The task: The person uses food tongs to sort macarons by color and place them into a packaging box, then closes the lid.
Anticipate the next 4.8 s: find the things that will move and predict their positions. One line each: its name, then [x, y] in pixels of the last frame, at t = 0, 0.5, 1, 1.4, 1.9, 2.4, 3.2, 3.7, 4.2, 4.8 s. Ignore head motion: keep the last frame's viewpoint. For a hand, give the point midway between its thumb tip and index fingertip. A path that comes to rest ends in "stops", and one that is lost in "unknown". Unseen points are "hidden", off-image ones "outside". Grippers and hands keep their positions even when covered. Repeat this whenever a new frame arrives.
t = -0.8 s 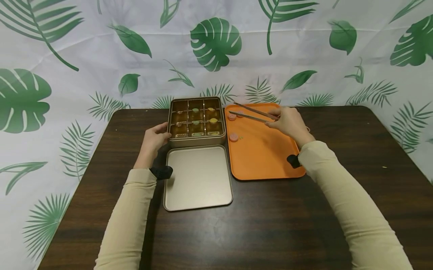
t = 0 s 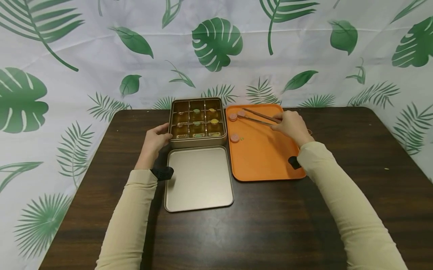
metal tongs: [271, 121] [271, 124] [271, 115] [255, 109] [227, 112] [217, 117] [231, 111] [258, 112] [265, 122] [265, 127]
pink macaron: [242, 114] [241, 115] [241, 101] [224, 96] [194, 100] [185, 107] [181, 112] stops
right hand: [273, 123] [273, 125] [273, 116] [258, 111] [229, 112] [218, 117] [232, 112] [256, 112] [267, 122] [266, 128]

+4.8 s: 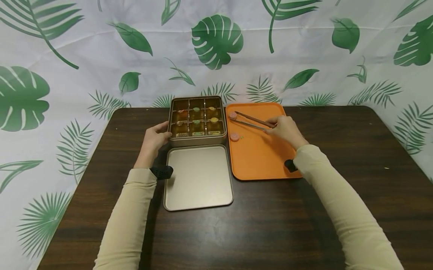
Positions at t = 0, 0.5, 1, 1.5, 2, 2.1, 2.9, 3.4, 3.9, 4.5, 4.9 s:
metal tongs: [265, 126] [266, 126] [265, 117] [241, 116] [221, 124] [220, 123] [226, 122] [248, 122] [267, 128] [272, 139] [273, 140]
pink macaron: [233, 116] [234, 115] [235, 100] [208, 101] [184, 115] [184, 114] [181, 121] stops
right hand: [267, 127] [267, 126] [267, 118] [244, 118] [223, 125] [222, 125] [230, 124] [253, 123] [272, 129] [277, 140] [278, 142]

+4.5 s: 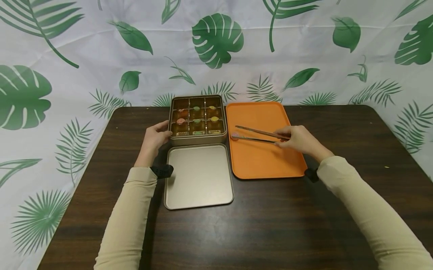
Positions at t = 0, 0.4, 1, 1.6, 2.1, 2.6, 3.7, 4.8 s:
metal tongs: [272, 138] [273, 139] [275, 139] [275, 124] [257, 121] [232, 126] [222, 129] [289, 119]
pink macaron: [235, 136] [235, 136] [237, 134] [239, 114] [219, 111] [193, 120] [181, 134] [181, 134]
right hand: [277, 139] [278, 141] [278, 140] [278, 126] [260, 122] [234, 128] [226, 130] [293, 120]

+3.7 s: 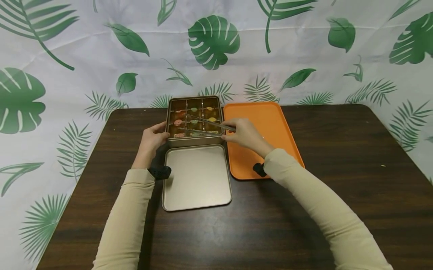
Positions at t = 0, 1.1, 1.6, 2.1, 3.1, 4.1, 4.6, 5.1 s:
metal tongs: [219, 130] [286, 120] [314, 124] [319, 130] [318, 141] [323, 142] stops
left hand: [168, 127] [169, 127] [169, 127] [169, 127] [168, 126] [168, 169] [166, 176] [165, 176]
right hand: [223, 131] [289, 121] [319, 125] [325, 132] [324, 139] [231, 171] [232, 187] [232, 185]

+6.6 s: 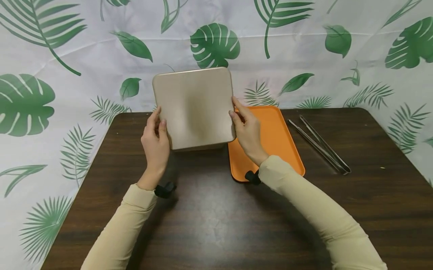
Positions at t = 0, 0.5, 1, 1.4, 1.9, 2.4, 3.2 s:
square metal tin lid: [195, 109] [196, 105] [196, 113] [196, 118] [196, 122] stops
left hand: [164, 113] [173, 109] [175, 114] [177, 117] [177, 121] [181, 120] [184, 121]
right hand: [233, 104] [222, 103] [218, 110] [218, 114] [217, 117] [215, 118] [214, 119]

